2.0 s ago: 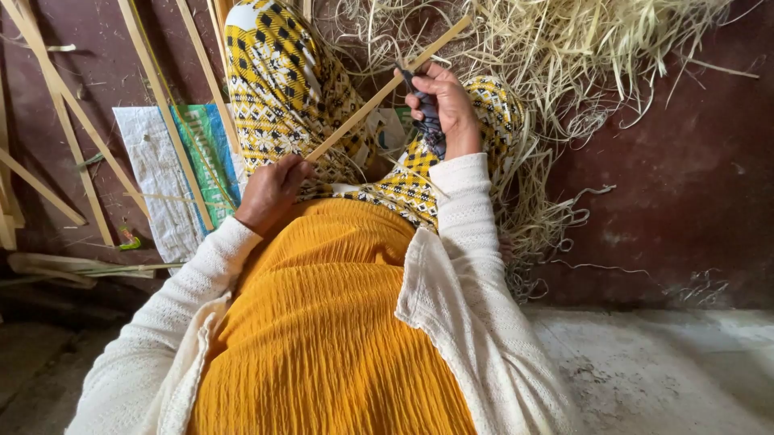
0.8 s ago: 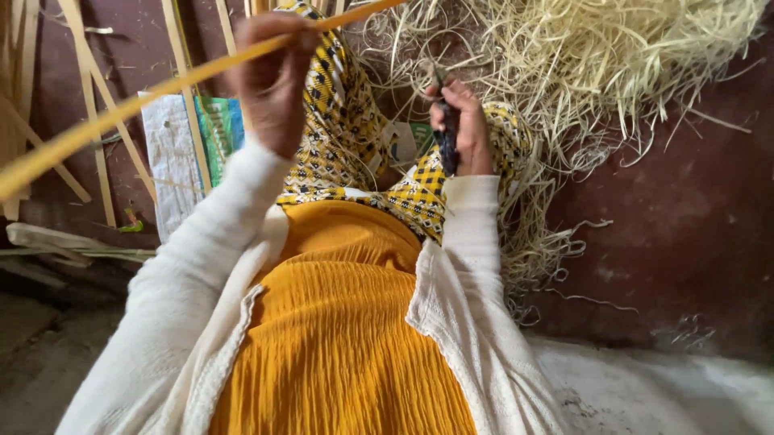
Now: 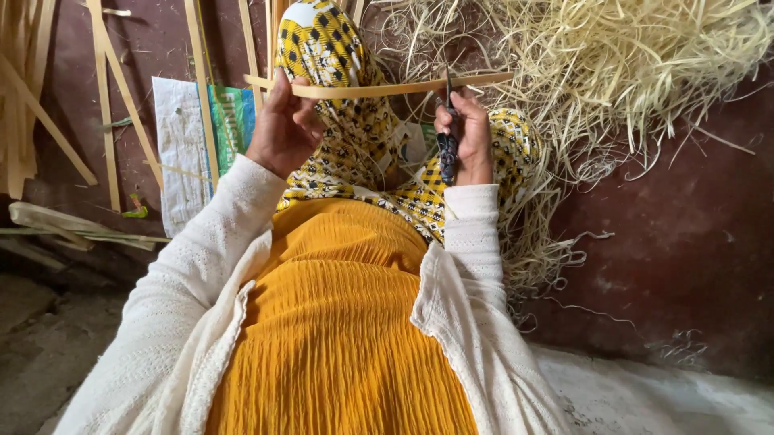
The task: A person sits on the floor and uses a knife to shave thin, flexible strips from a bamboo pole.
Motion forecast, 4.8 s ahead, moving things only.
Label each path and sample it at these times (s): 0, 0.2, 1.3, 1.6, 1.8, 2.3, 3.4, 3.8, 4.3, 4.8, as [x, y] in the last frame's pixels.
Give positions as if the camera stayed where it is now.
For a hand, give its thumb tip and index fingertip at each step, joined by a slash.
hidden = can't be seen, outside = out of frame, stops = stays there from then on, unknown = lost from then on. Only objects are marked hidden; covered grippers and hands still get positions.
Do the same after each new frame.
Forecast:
thin flat bamboo strip: [351, 92] [353, 88] [387, 111] [389, 110] [389, 112] [395, 108] [377, 116] [367, 133] [345, 158] [349, 128]
knife with dark wrapped handle: [449, 127] [455, 125] [411, 148] [411, 146] [412, 146] [412, 150] [416, 141] [437, 136] [461, 123] [510, 129]
left hand: [273, 68]/[302, 78] [269, 77]/[326, 75] [403, 129]/[406, 125] [401, 122]/[401, 128] [403, 124]/[392, 135] [400, 126]/[392, 135] [403, 118]/[388, 133] [388, 132]/[373, 158] [365, 150]/[360, 170] [348, 131]/[347, 149]
right hand: [454, 94]/[446, 74] [461, 94]/[460, 82] [409, 118]/[415, 76] [404, 121]/[424, 74] [404, 122]/[424, 77] [404, 123]/[412, 79] [408, 117]/[406, 93] [432, 104]/[432, 92] [460, 95]/[461, 77] [520, 92]/[531, 59]

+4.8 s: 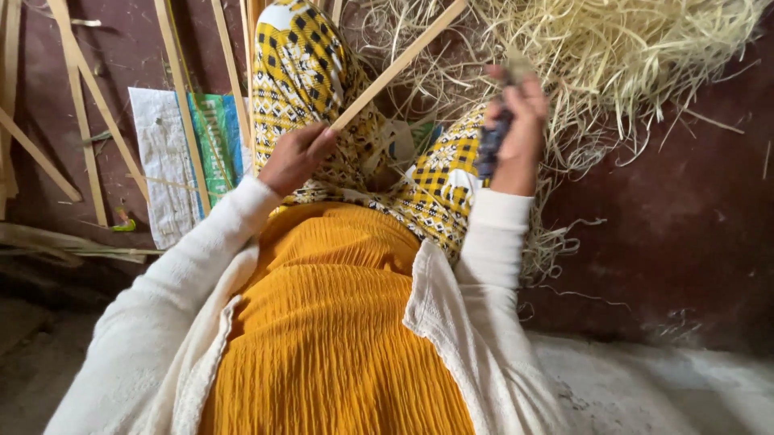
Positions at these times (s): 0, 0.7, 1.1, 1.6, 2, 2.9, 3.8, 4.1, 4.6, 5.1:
thin flat bamboo strip: [335, 128] [369, 114] [369, 112] [368, 116] [367, 119] [350, 145] [311, 151] [353, 118] [365, 113] [365, 116]
knife with dark wrapped handle: [498, 123] [396, 149] [398, 147] [400, 147] [401, 147] [437, 131] [521, 125] [403, 145] [391, 150] [398, 145]
left hand: [334, 132]/[334, 149] [387, 122]/[395, 116] [388, 122]/[387, 125] [389, 123]/[381, 131] [400, 117]/[384, 134] [362, 142]/[345, 169] [319, 148]/[307, 174] [371, 133]/[374, 123] [379, 123]/[381, 124] [392, 116]/[378, 134]
right hand: [507, 85]/[516, 50] [388, 120]/[400, 83] [391, 119]/[398, 95] [392, 121]/[394, 100] [396, 114]/[393, 105] [437, 101]/[440, 94] [544, 84]/[561, 56] [394, 118]/[398, 81] [383, 122]/[394, 98] [390, 114]/[392, 103]

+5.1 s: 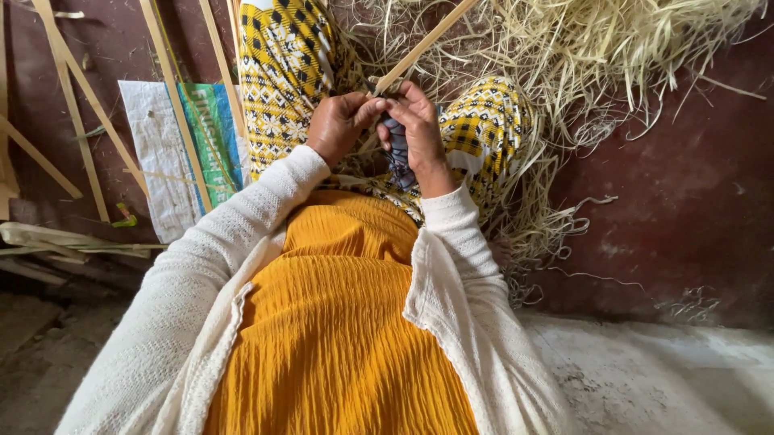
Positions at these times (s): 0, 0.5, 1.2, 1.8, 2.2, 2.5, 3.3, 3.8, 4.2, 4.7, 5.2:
thin flat bamboo strip: [360, 105] [349, 131] [303, 152] [373, 105] [377, 103] [375, 104] [369, 112] [336, 144] [340, 116] [366, 95] [362, 97]
knife with dark wrapped handle: [397, 134] [426, 123] [510, 112] [403, 138] [391, 145] [395, 142] [404, 137] [436, 120] [462, 118] [392, 139] [391, 136]
left hand: [388, 103]/[375, 124] [364, 132]/[350, 151] [317, 156]/[316, 149] [379, 129]/[393, 114] [382, 121]/[385, 130] [386, 121]/[386, 125] [385, 118]/[374, 133] [352, 145]/[329, 172] [343, 136]/[336, 139] [372, 118]/[384, 100] [380, 106]/[376, 107]
right hand: [387, 101]/[389, 89] [422, 88]/[428, 83] [534, 75]/[551, 48] [400, 112]/[410, 75] [385, 115]/[389, 74] [390, 117]/[400, 81] [397, 106]/[394, 90] [437, 92]/[439, 81] [411, 99]/[421, 70] [382, 110]/[390, 69] [383, 107]/[383, 86]

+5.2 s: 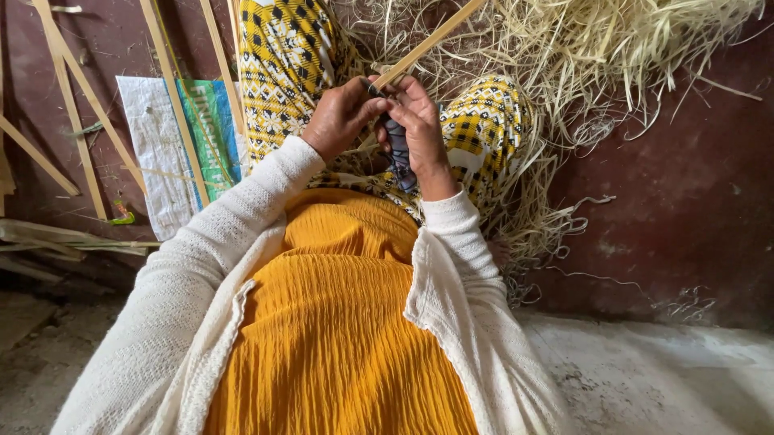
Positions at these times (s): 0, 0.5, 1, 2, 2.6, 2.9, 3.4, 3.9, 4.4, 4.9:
thin flat bamboo strip: [365, 93] [369, 95] [364, 102] [282, 155] [364, 98] [377, 98] [378, 104] [378, 108] [368, 114] [336, 131]
knife with dark wrapped handle: [394, 133] [399, 130] [414, 124] [565, 120] [414, 131] [401, 142] [403, 139] [406, 138] [424, 128] [473, 104]
left hand: [384, 103]/[380, 104] [389, 101]/[377, 115] [380, 110]/[355, 126] [293, 153]/[300, 156] [379, 118]/[375, 108] [386, 111]/[374, 124] [391, 115]/[373, 123] [393, 111]/[372, 127] [380, 114]/[354, 137] [346, 133]/[328, 151]
right hand: [387, 104]/[386, 82] [393, 100]/[391, 89] [411, 95]/[411, 81] [602, 86]/[620, 63] [412, 105]/[427, 60] [395, 111]/[403, 63] [395, 110]/[395, 78] [398, 109]/[393, 93] [420, 96]/[416, 79] [474, 73]/[474, 58]

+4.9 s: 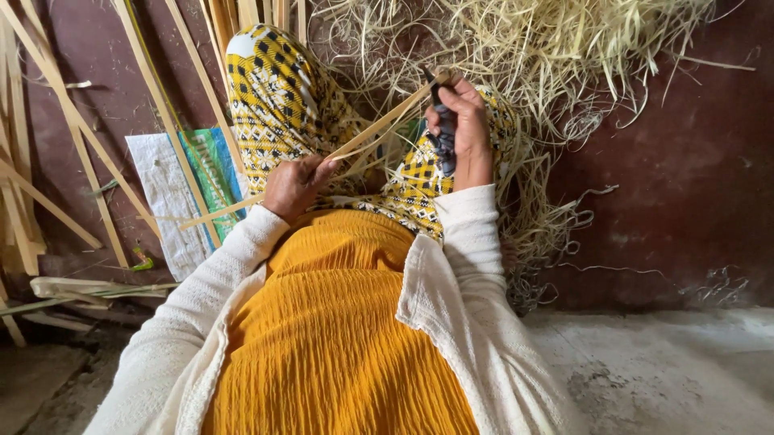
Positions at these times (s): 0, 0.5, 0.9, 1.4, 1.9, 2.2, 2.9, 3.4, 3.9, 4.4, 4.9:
thin flat bamboo strip: [323, 163] [327, 130] [340, 119] [337, 120] [337, 121] [344, 129] [323, 140] [339, 134] [348, 140] [333, 167] [265, 200]
knife with dark wrapped handle: [444, 120] [414, 131] [372, 146] [372, 150] [375, 149] [399, 137] [414, 147] [370, 159] [382, 162] [412, 155] [465, 118]
left hand: [333, 164]/[320, 183] [336, 129]/[343, 133] [358, 133]/[351, 130] [355, 125]/[355, 124] [357, 122]/[346, 136] [355, 128]/[348, 142] [332, 146]/[339, 147] [345, 143]/[348, 127] [354, 145]/[353, 153] [353, 156]/[342, 178] [294, 176]/[290, 199]
right hand: [439, 92]/[437, 79] [408, 99]/[402, 67] [356, 123]/[361, 85] [359, 124]/[356, 102] [363, 120]/[361, 113] [389, 105]/[389, 97] [405, 114]/[401, 68] [353, 144]/[350, 108] [367, 139]/[365, 127] [404, 127]/[404, 121] [474, 79]/[473, 77]

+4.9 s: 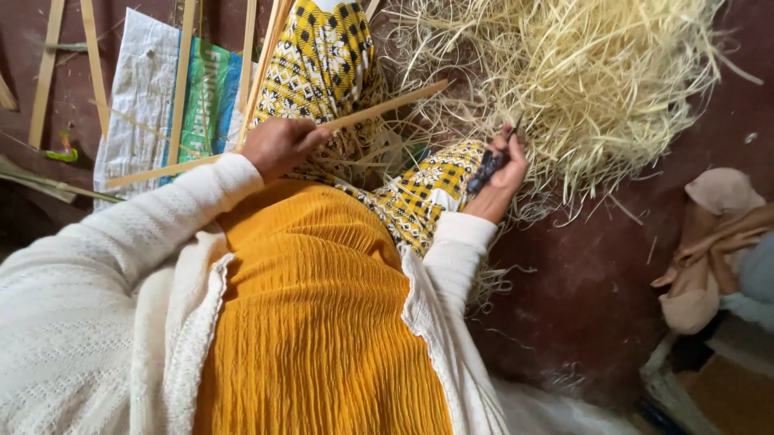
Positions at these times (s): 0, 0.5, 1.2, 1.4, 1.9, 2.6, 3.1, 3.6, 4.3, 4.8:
thin flat bamboo strip: [284, 141] [330, 123] [346, 131] [339, 141] [319, 152] [369, 127] [402, 125] [406, 130] [402, 131] [392, 140]
knife with dark wrapped handle: [493, 160] [400, 148] [431, 145] [454, 144] [483, 144] [473, 161] [437, 159] [449, 161] [440, 162] [462, 158]
left hand: [325, 133]/[308, 152] [378, 116]/[371, 123] [385, 127]/[385, 137] [383, 139]/[380, 150] [362, 148]/[358, 157] [392, 118]/[396, 132] [420, 118]/[424, 130] [420, 130]/[424, 134] [412, 130]/[413, 136] [408, 137]/[413, 145]
right hand: [517, 132]/[517, 129] [395, 120]/[397, 94] [431, 115]/[432, 99] [458, 117]/[461, 104] [489, 116]/[491, 107] [483, 124]/[485, 98] [440, 136]/[437, 128] [450, 137]/[448, 128] [438, 135]/[439, 125] [466, 134]/[466, 124]

